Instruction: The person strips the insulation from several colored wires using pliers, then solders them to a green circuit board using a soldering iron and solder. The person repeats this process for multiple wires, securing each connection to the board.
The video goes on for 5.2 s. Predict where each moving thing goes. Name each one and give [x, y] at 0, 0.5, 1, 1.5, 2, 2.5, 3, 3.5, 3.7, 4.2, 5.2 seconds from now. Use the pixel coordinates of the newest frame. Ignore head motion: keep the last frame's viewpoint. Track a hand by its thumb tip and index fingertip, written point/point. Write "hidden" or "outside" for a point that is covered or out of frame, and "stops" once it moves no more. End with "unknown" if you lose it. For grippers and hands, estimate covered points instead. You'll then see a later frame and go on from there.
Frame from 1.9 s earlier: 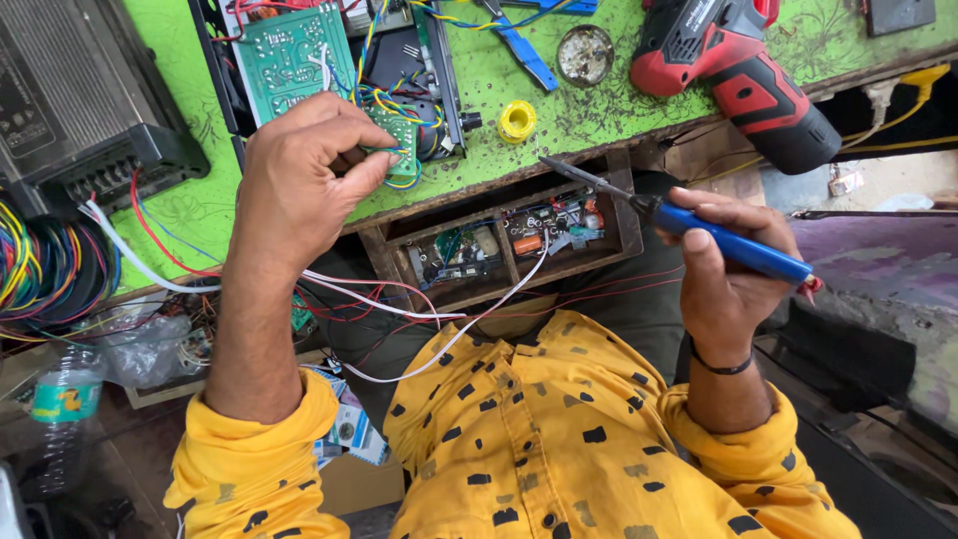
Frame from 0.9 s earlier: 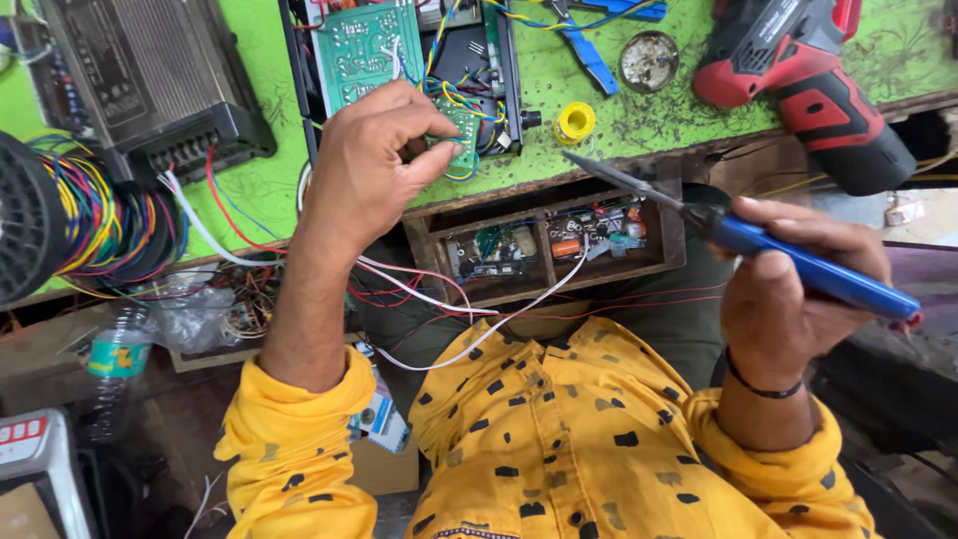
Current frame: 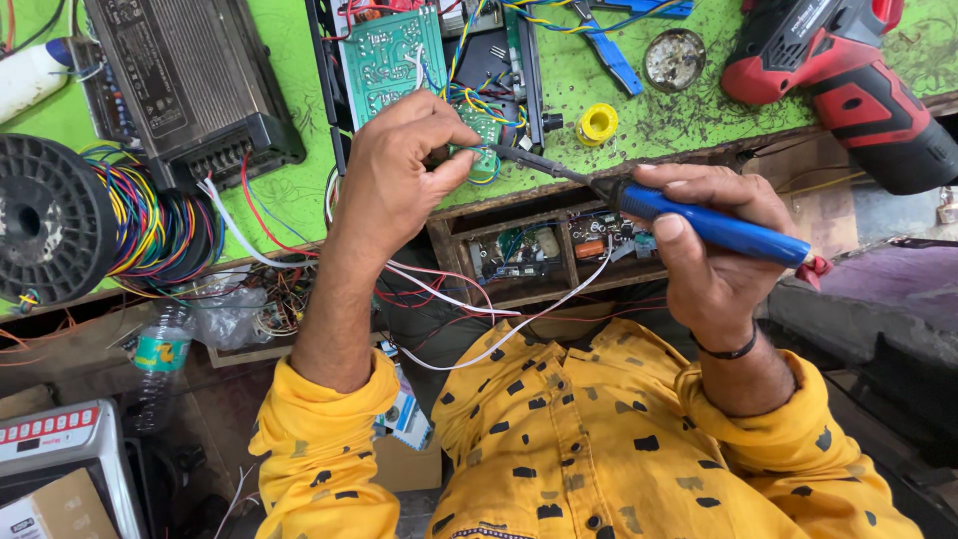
blue-handled soldering iron: [647, 204] [660, 207] [688, 217] [711, 236] [695, 240] [670, 232] [644, 226] [640, 226] [677, 231] [696, 244] [616, 266]
right hand: [661, 216]/[679, 200] [680, 218]/[703, 194] [712, 232]/[732, 206] [718, 246]/[737, 221] [685, 250]/[710, 221] [655, 248]/[673, 229] [633, 240]/[651, 215] [628, 239]/[645, 215] [664, 247]/[692, 219] [687, 258]/[717, 230] [610, 288]/[618, 270]

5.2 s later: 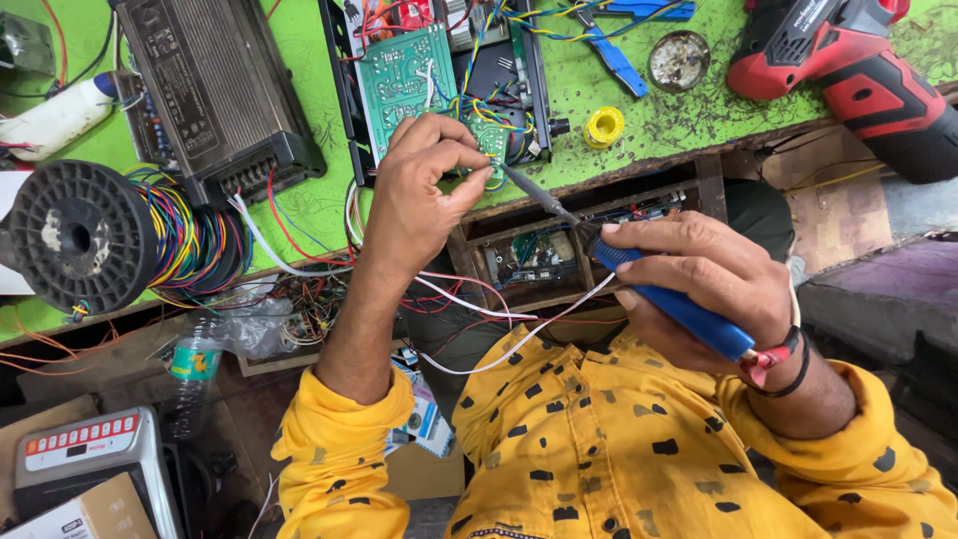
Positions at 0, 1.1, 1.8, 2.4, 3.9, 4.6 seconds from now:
blue-handled soldering iron: [617, 260] [601, 264] [666, 272] outside outside outside
small green circuit board: [488, 151] [484, 150] [485, 145] [469, 133] stops
left hand: [488, 175]/[481, 164] [481, 175]/[478, 166] [486, 171]/[480, 161] [452, 101]/[441, 81] [470, 19]/outside [429, 138]/[412, 122]
right hand: [622, 287]/[628, 268] [609, 291]/[604, 277] [657, 293]/[674, 273] outside [816, 113]/[810, 102] outside

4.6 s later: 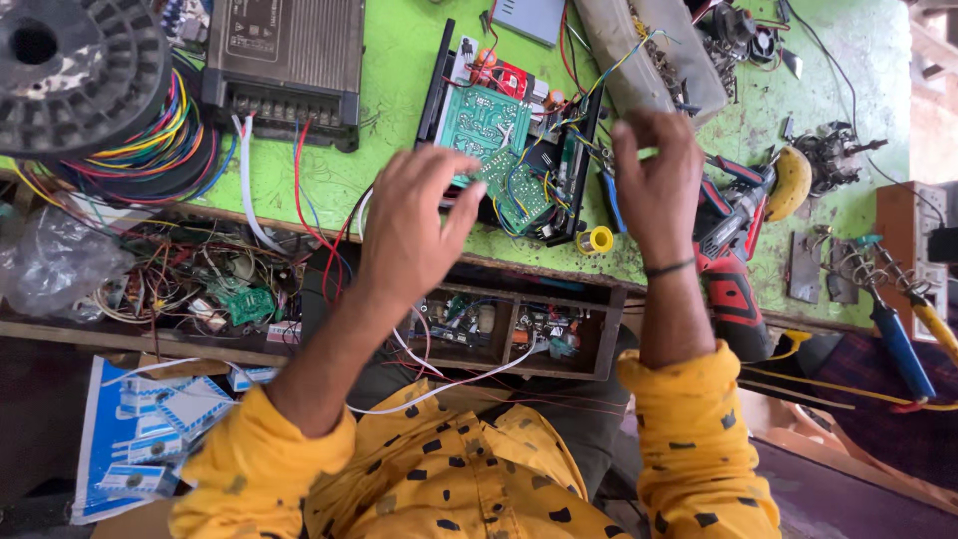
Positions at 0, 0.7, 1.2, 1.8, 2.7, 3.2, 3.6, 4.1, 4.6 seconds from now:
small green circuit board: [518, 195] [514, 198] [515, 202] [502, 205] [504, 210] [511, 219] [511, 219] [511, 219] [504, 224]
twisted blue and yellow wire: [606, 75] [645, 74] [635, 78] [612, 112] [588, 96] [574, 123] [493, 46] [568, 135] [568, 135]
left hand: [477, 187]/[468, 166] [506, 242]/[483, 165] [531, 239]/[501, 171] [498, 251]/[466, 162] [487, 254]/[468, 176] [493, 180]/[488, 95] [435, 31]/[430, 21] [439, 152]/[434, 149] [469, 225]/[473, 219]
right hand: [617, 123]/[632, 116] [637, 73]/[648, 71] [646, 59]/[653, 71] [596, 114]/[605, 105] [561, 83]/[569, 84] [518, 272]/[530, 249] [524, 276]/[537, 262] [542, 284]/[554, 272] unknown

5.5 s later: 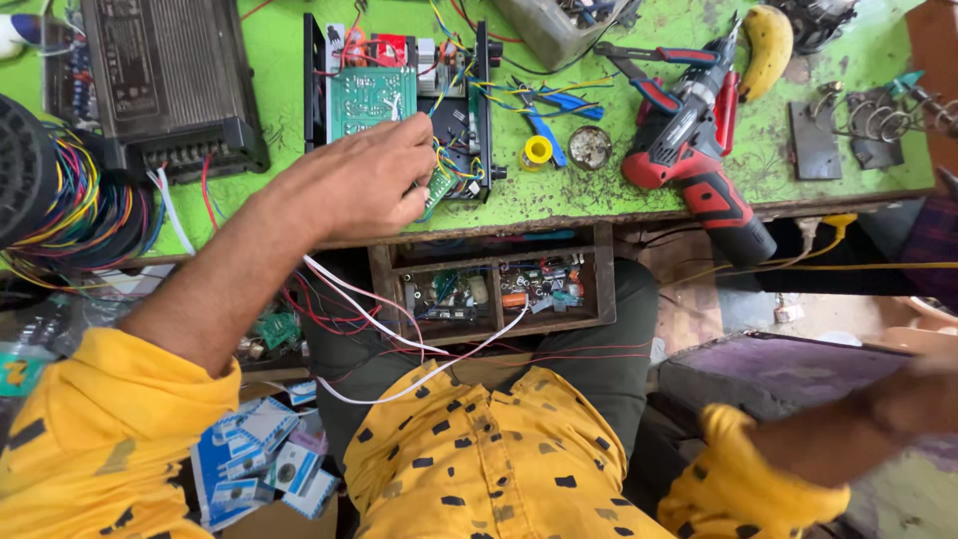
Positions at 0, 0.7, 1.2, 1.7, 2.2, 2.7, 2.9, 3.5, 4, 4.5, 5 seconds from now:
blue-handled soldering iron: hidden [673, 193] [646, 280] [578, 246] [566, 252] stops
small green circuit board: [436, 187] [447, 178] stops
left hand: [417, 195]/[408, 184] [438, 189]/[428, 181] [445, 191]/[432, 184] [452, 188]/[439, 182] stops
right hand: [920, 281]/[941, 280] [681, 206]/[698, 190] [675, 292]/[695, 274] [589, 266]/[613, 245] [576, 271]/[599, 247] stops

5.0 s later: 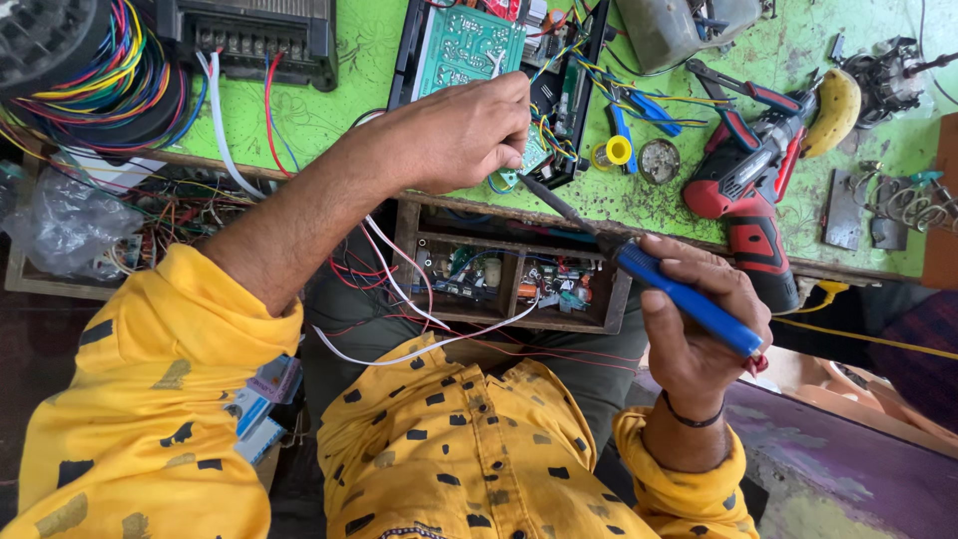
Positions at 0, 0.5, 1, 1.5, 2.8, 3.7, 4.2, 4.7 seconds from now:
blue-handled soldering iron: [636, 262] [657, 274] [667, 273] [647, 261] [652, 258] [642, 252] [658, 262] [643, 254]
right hand: [648, 284]/[670, 268] [667, 300]/[692, 286] [676, 300]/[701, 286] [658, 286]/[684, 268] [661, 286]/[683, 271] [652, 279]/[678, 257] [666, 287]/[692, 269] [652, 277]/[676, 259]

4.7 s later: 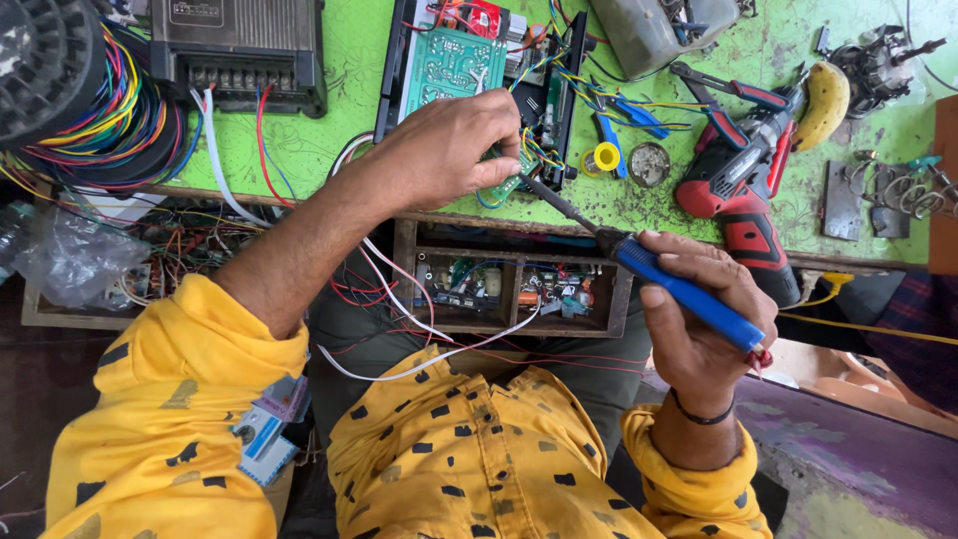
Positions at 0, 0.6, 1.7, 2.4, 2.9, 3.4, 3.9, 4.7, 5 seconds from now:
blue-handled soldering iron: [635, 258] [629, 259] [635, 263] [640, 256] [637, 254] [639, 256] [640, 258] [658, 268] [659, 269]
right hand: [644, 280]/[667, 261] [640, 284]/[660, 261] [646, 286]/[668, 266] [653, 278]/[675, 259] [652, 277]/[674, 256] [653, 279]/[676, 257] [652, 280]/[675, 257] [672, 295]/[694, 277] [674, 296]/[697, 278]

